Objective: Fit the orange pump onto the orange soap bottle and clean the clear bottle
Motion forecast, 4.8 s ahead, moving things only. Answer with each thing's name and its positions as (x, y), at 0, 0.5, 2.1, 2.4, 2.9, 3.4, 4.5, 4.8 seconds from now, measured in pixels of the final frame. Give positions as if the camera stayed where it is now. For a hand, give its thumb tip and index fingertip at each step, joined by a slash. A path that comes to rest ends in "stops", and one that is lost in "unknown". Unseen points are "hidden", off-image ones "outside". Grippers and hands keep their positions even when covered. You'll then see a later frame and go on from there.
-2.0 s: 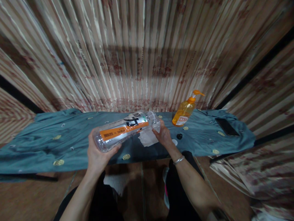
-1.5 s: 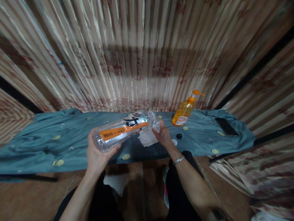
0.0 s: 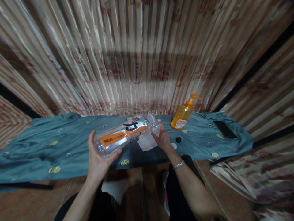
left hand: (120, 148)/(96, 131) (120, 148)/(102, 135) (120, 146)/(103, 134) unknown

